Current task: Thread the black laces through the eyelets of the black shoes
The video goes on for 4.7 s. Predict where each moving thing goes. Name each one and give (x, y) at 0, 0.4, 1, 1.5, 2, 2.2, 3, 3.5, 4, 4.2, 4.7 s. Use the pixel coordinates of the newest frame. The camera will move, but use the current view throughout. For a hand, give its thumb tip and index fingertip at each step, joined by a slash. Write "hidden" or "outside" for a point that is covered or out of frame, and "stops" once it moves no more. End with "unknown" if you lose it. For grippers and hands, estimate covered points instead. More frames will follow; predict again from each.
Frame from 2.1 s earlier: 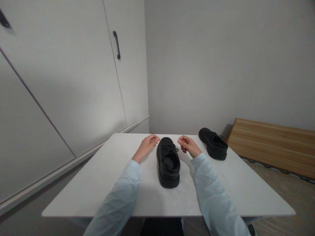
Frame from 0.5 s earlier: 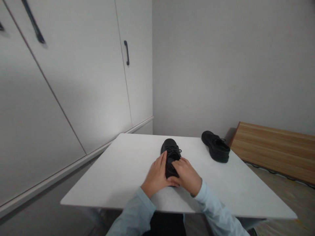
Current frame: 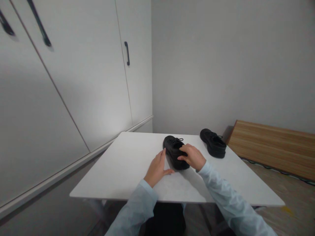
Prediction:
black leather shoe: (176, 153) (189, 140) (197, 140) stops
left hand: (175, 173)/(167, 149) (174, 171)/(170, 161) (173, 170)/(169, 163) (172, 169)/(169, 163) (172, 169)/(169, 163) (172, 169)/(169, 163) (169, 169)/(169, 165) (169, 168)/(169, 167) (169, 169)/(168, 166) (170, 169)/(169, 165) (171, 169)/(170, 165)
right hand: (178, 158)/(179, 156) (192, 146)/(193, 145) (200, 146)/(201, 146) (200, 146)/(201, 143) (197, 142)/(198, 139) (185, 144)/(186, 141) (170, 165)/(169, 167) (170, 165)/(168, 167) (170, 165)/(168, 168) (171, 163)/(170, 165) (195, 144)/(195, 138)

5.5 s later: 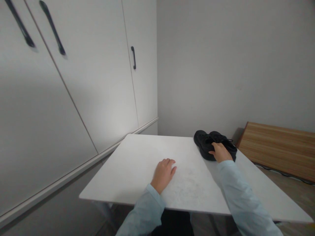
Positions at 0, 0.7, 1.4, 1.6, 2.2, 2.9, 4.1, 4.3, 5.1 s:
black leather shoe: (205, 145) (203, 147) (183, 159) (178, 161) (176, 160) stops
left hand: (175, 168)/(176, 164) (171, 164)/(173, 161) (168, 161)/(171, 160) (167, 160)/(169, 159) (168, 158)/(170, 155) (175, 155)/(174, 152) (176, 153)/(171, 151) stops
right hand: (211, 151)/(210, 146) (206, 150)/(205, 148) (185, 168)/(186, 169) (179, 171)/(181, 173) (175, 172)/(177, 172) (175, 172)/(176, 167) (182, 138)/(182, 139) (181, 142)/(180, 143) (179, 146)/(182, 148)

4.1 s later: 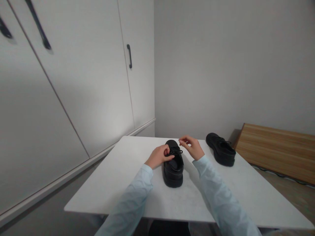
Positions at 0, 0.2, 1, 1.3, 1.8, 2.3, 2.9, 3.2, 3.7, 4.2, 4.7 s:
left hand: (173, 157)/(168, 155) (173, 156)/(168, 155) (173, 156)/(168, 155) (173, 156)/(168, 155) (173, 155)/(168, 155) (173, 155)/(168, 155) (171, 149)/(169, 151) (172, 151)/(169, 151) (159, 140)/(157, 142) (169, 147)/(168, 146) (173, 153)/(173, 151)
right hand: (179, 141)/(179, 142) (178, 145)/(177, 146) (176, 150)/(179, 151) (186, 143)/(188, 145) (189, 142)/(191, 143) (195, 139)/(196, 140) (178, 150)/(178, 146) (176, 153)/(176, 149) (177, 153)/(175, 151) stops

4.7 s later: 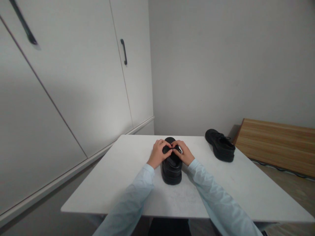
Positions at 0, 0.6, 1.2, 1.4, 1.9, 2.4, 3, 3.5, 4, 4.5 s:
black shoelace: (172, 148) (172, 148) (172, 148) (172, 148) (172, 147) (172, 148) (173, 147) (175, 147) (178, 146) (178, 146)
right hand: (174, 150)/(173, 149) (174, 150)/(173, 149) (174, 150)/(172, 149) (174, 149)/(173, 148) (175, 147)/(177, 146) (173, 149)/(173, 148) (174, 148)/(177, 147) (184, 138)/(184, 142) (188, 137)/(192, 137) (189, 139)/(193, 138)

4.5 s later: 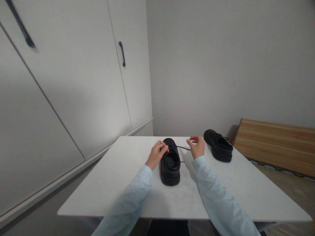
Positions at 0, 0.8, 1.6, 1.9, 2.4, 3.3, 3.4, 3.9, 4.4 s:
right hand: (187, 139)/(192, 138) (174, 148)/(175, 149) (174, 145)/(176, 146) (175, 146)/(176, 144) (174, 147)/(176, 148) (175, 145)/(177, 147) (174, 147)/(177, 148) (174, 148)/(177, 147) (178, 148)/(180, 147)

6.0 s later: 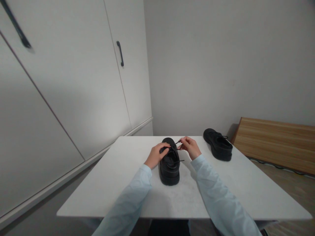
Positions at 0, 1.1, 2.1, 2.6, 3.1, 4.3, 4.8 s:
black shoelace: (176, 144) (176, 144) (171, 149) (171, 150) (169, 149) stops
right hand: (181, 138)/(181, 143) (180, 140)/(182, 142) (171, 155)/(170, 144) stops

